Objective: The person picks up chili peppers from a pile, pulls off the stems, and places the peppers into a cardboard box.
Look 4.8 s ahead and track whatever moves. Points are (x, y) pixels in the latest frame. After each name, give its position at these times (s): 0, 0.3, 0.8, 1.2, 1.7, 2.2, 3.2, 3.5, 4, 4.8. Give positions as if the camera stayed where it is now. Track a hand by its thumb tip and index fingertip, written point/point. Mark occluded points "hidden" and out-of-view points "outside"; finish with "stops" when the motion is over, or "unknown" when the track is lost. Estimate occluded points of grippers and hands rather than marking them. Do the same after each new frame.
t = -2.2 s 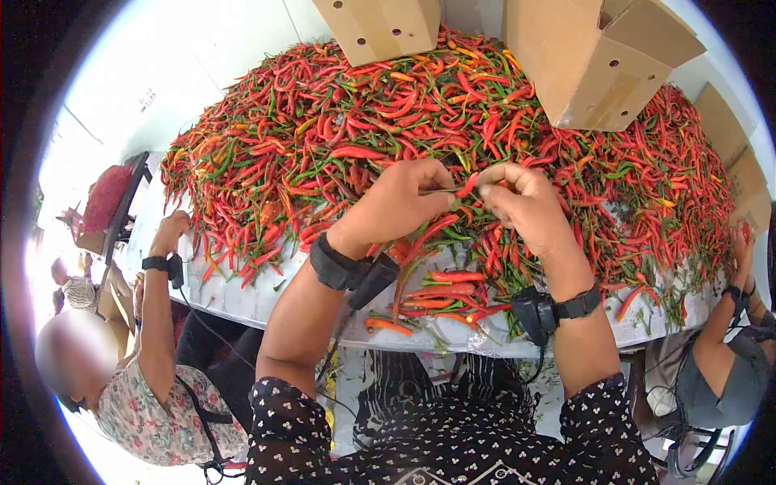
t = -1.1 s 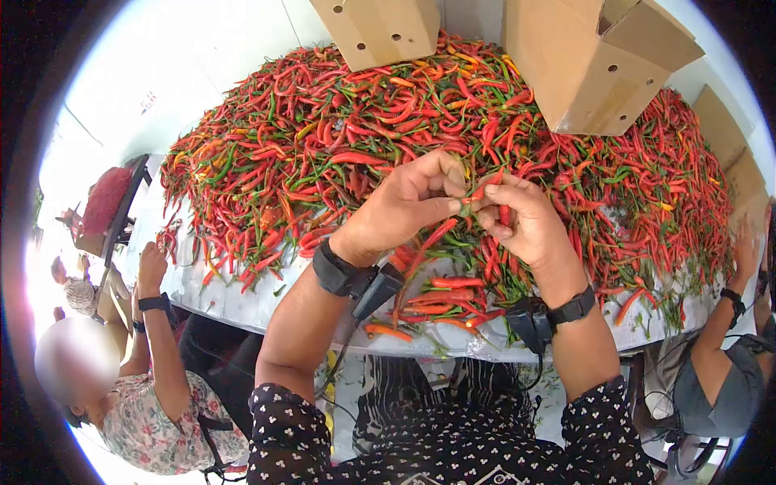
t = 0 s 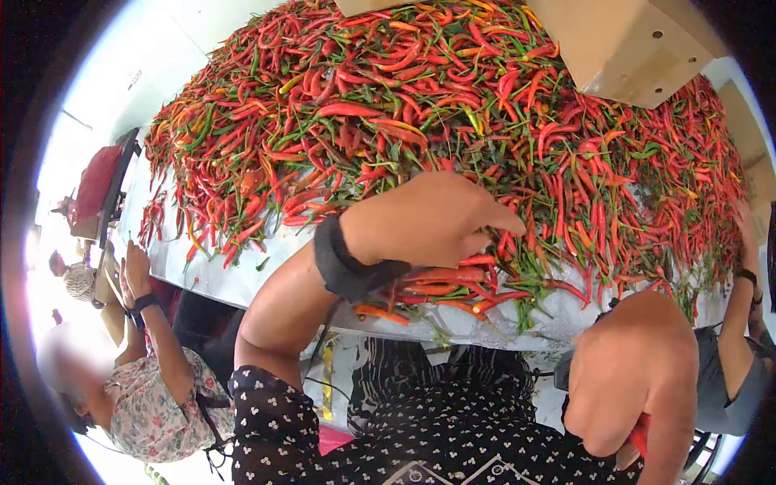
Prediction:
bunch of red chili peppers: (640, 434) (639, 441) (645, 429) (563, 181) (514, 189) (499, 188) (506, 185) (508, 185) (514, 180) (530, 166)
red chili pepper: hidden hidden hidden (433, 205) (433, 205) (451, 199) hidden hidden hidden hidden
red chili pepper: hidden hidden hidden hidden hidden hidden hidden (368, 182) (440, 168) (502, 157)
left hand: (480, 240)/(514, 228) (474, 245)/(495, 235) (472, 228)/(490, 218) (385, 150)/(395, 142) (402, 164)/(410, 141) (453, 156)/(460, 154) (380, 207)/(385, 178) (366, 230)/(367, 205) (434, 204)/(445, 187) (334, 225)/(335, 202)
right hand: outside (620, 484)/outside outside (551, 181)/(512, 180) (490, 182)/(471, 183) (469, 186)/(456, 188) (487, 184)/(471, 186) (483, 184)/(470, 186) (479, 182)/(466, 178) (531, 134)/(520, 141)

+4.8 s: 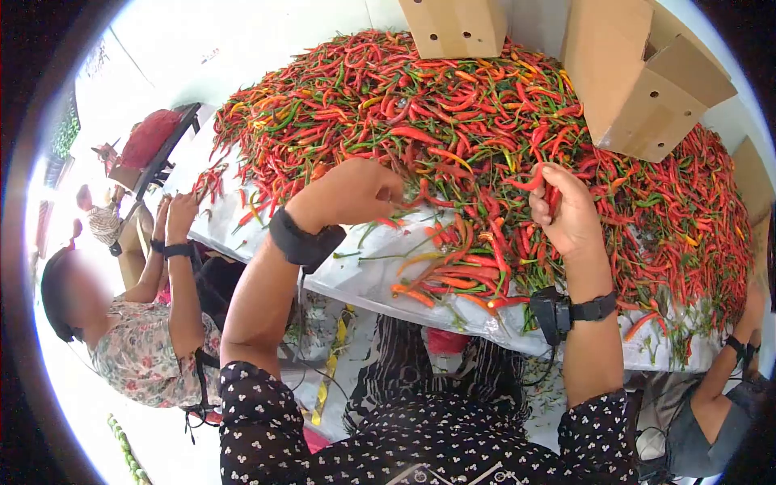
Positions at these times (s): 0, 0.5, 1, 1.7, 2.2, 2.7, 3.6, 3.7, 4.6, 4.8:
bunch of red chili peppers: (546, 192) (531, 206) (526, 203) (535, 202) (528, 212) (536, 208) (530, 203) (528, 205) (552, 191) (567, 192)
yellow-orange chili pepper: (451, 156) (451, 156) (451, 156) (451, 156) (451, 156) (469, 160) (505, 169) (510, 187) (525, 179) (537, 171)
red chili pepper: hidden (419, 194) (493, 201) (530, 200) hidden hidden hidden hidden hidden hidden
left hand: (394, 212)/(398, 196) (411, 209)/(428, 183) (489, 203)/(496, 183) (368, 193)/(361, 181) (428, 193)/(437, 189) (450, 181)/(450, 166) (487, 184)/(483, 186) (496, 193)/(493, 195) stops
right hand: (548, 168)/(540, 173) (527, 174)/(517, 179) (508, 186)/(507, 190) (541, 168)/(529, 175) (522, 178)/(518, 181) (530, 173)/(527, 176) (518, 182)/(513, 178) (516, 183)/(512, 180) (542, 166)/(542, 168) (565, 162)/(563, 164)

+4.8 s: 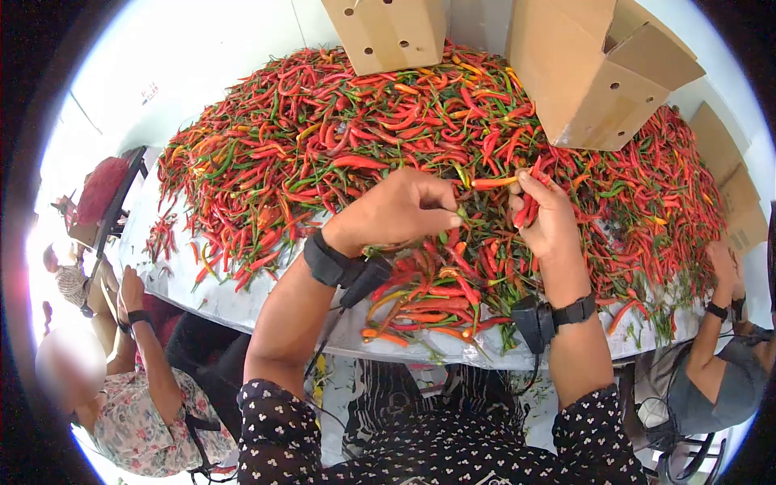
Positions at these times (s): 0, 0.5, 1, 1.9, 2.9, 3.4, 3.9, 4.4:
bunch of red chili peppers: (529, 204) (500, 224) (497, 227) (498, 221) (493, 218) (473, 244) (494, 225) (501, 223)
small yellow chili pepper: (462, 175) (460, 187) (447, 197) (464, 210) (407, 146) (429, 167) (412, 153) (412, 154)
long dull red chili pepper: hidden hidden hidden hidden (425, 259) (425, 259) (430, 242) (443, 264)
left hand: (454, 224)/(445, 226) (448, 210)/(461, 202) (443, 216)/(436, 210) (465, 221)/(465, 219) (420, 163)/(434, 164) (436, 188)/(446, 188) (423, 172)/(431, 175) (424, 173)/(432, 174)
right hand: (524, 172)/(521, 173) (483, 200)/(474, 193) (477, 209)/(469, 208) (474, 204)/(473, 205) (472, 235)/(476, 233) (464, 256)/(459, 241) (472, 242)/(475, 241) (476, 238)/(467, 232)

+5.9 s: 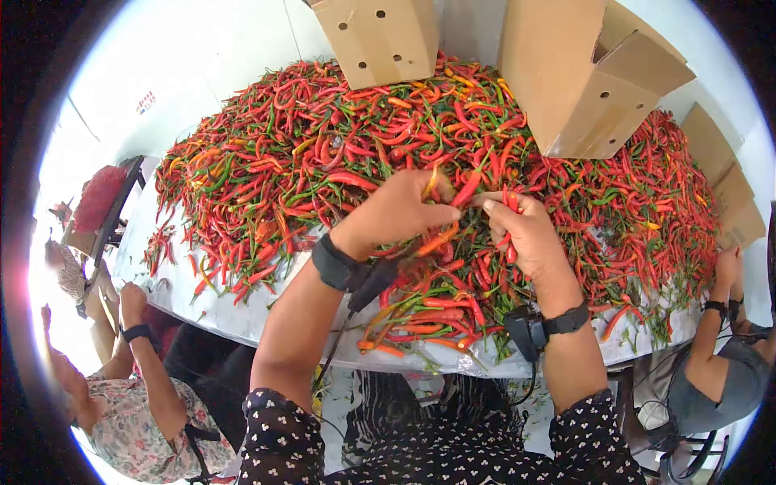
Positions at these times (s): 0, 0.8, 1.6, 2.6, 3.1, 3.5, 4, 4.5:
small yellow chili pepper: (432, 182) (437, 178) (445, 201) (438, 192) (443, 198) (431, 180) (437, 181) (440, 216)
red-orange chili pepper: (467, 189) (475, 240) (496, 208) hidden hidden hidden hidden hidden
brownish red chili pepper: hidden hidden hidden (477, 198) (490, 198) (494, 194) hidden hidden
left hand: (452, 215)/(444, 209) (465, 207)/(460, 210) (435, 223)/(451, 205) (446, 219)/(446, 214) (461, 225)/(458, 219) (447, 202)/(446, 199) (466, 199)/(468, 203) (435, 231)/(430, 217)
right hand: (487, 205)/(477, 203) (478, 219)/(470, 221) (519, 184)/(502, 194) (495, 196)/(497, 190) (502, 193)/(506, 189) (500, 197)/(502, 197) (481, 204)/(476, 214) (497, 193)/(488, 199)

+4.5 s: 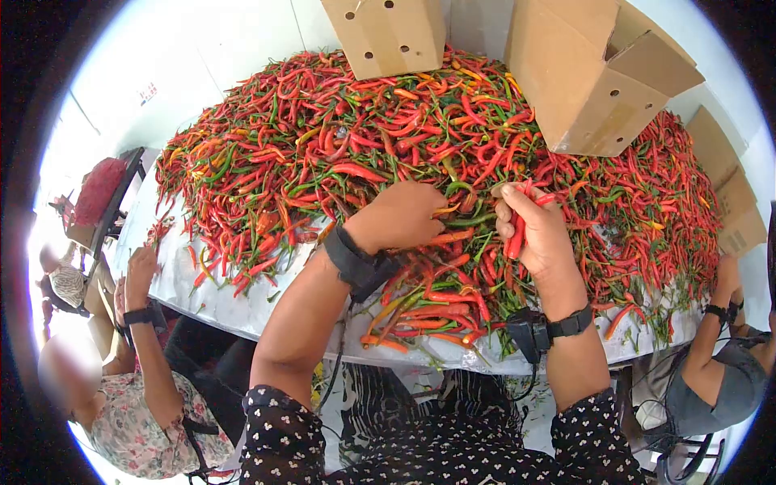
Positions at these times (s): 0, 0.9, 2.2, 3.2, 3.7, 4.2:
bunch of red chili peppers: (521, 221) (526, 216) (510, 223) (494, 229) (510, 222) (522, 213)
small yellow chili pepper: (446, 210) (453, 190) (464, 194) (460, 174) (464, 167) hidden
green chili pepper: (450, 170) (494, 199) (482, 196) (479, 175) (430, 90) outside
left hand: (441, 224)/(436, 211) (462, 220)/(454, 220) (478, 207)/(492, 205) (470, 181)/(487, 185) (463, 174)/(475, 187) outside
right hand: (506, 187)/(496, 193) (508, 183)/(515, 195) (489, 201)/(480, 202) (464, 218)/(462, 217) (486, 197)/(489, 201) (503, 191)/(504, 193)

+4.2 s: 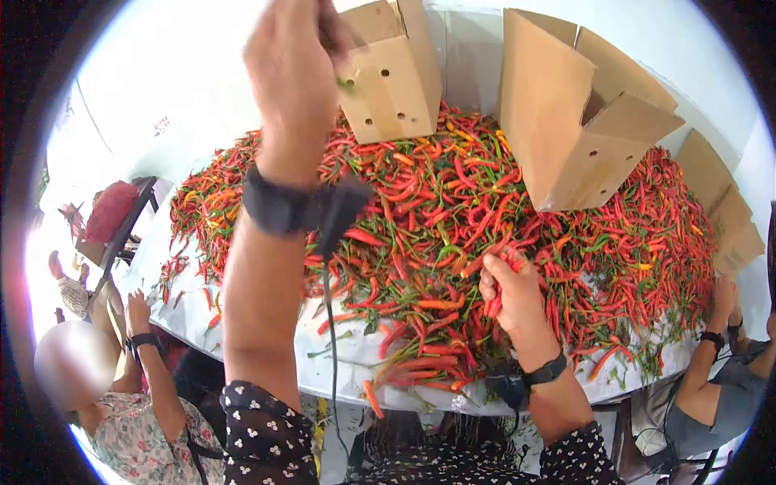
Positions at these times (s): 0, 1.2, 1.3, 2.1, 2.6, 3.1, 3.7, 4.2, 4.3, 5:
bunch of red chili peppers: (503, 276) (498, 285) (498, 285) (710, 106) hidden hidden hidden hidden hidden hidden
small orange-red chili pepper: hidden (423, 253) (439, 261) (437, 255) (440, 274) (458, 264) (455, 276) (487, 252) (491, 253) (486, 266)
left hand: outside/(338, 6) (429, 228)/(425, 232) (433, 231)/(434, 237) (417, 228)/(421, 237) (431, 235)/(432, 252) (444, 247)/(442, 249) (448, 256)/(449, 271) (429, 250)/(417, 272) (423, 248)/(418, 250) (433, 272)/(435, 265)
right hand: (487, 257)/(487, 259) (486, 260)/(484, 259) (482, 262)/(481, 263) (697, 52)/(683, 54) (457, 286)/(465, 271) (462, 275)/(459, 272) (457, 281)/(451, 274) (494, 261)/(487, 249) (498, 255)/(491, 245) (499, 252)/(477, 243)

